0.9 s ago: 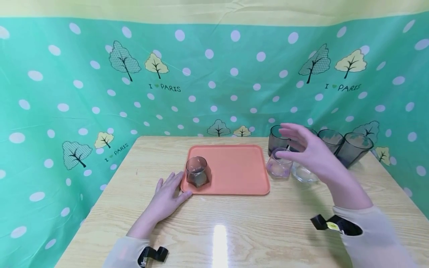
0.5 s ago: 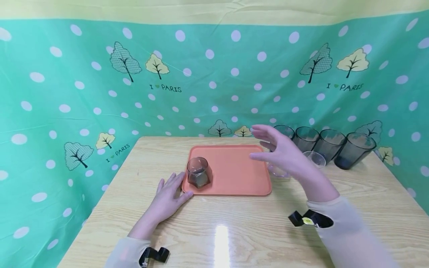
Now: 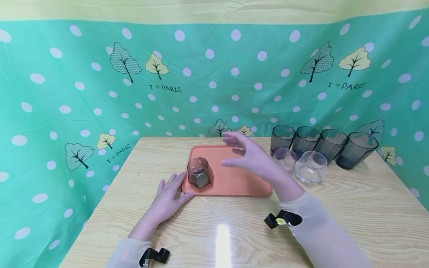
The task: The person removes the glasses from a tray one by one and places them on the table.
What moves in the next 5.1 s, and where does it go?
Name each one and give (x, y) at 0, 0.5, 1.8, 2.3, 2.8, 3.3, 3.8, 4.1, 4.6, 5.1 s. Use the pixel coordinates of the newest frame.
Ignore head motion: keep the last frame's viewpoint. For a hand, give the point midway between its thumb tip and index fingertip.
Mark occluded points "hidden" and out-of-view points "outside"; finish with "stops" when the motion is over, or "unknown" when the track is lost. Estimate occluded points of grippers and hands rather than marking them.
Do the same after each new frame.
short smoky gray faceted glass: (199, 173) (199, 173) (199, 172) (199, 172) (199, 172) (199, 172) (199, 172) (201, 171) (205, 166) (217, 162)
right hand: (219, 147) (203, 154) (196, 168) (196, 169) (195, 169) (195, 170) (195, 170) (197, 169) (202, 163) (215, 160)

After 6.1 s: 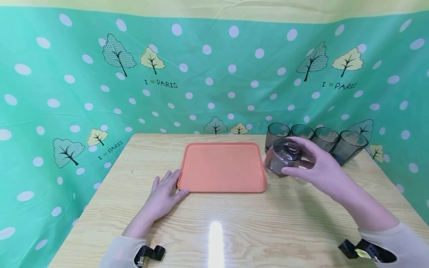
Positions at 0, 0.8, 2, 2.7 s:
short smoky gray faceted glass: (283, 157) (335, 154) (340, 165) (334, 167)
right hand: (284, 153) (337, 149) (343, 161) (338, 163)

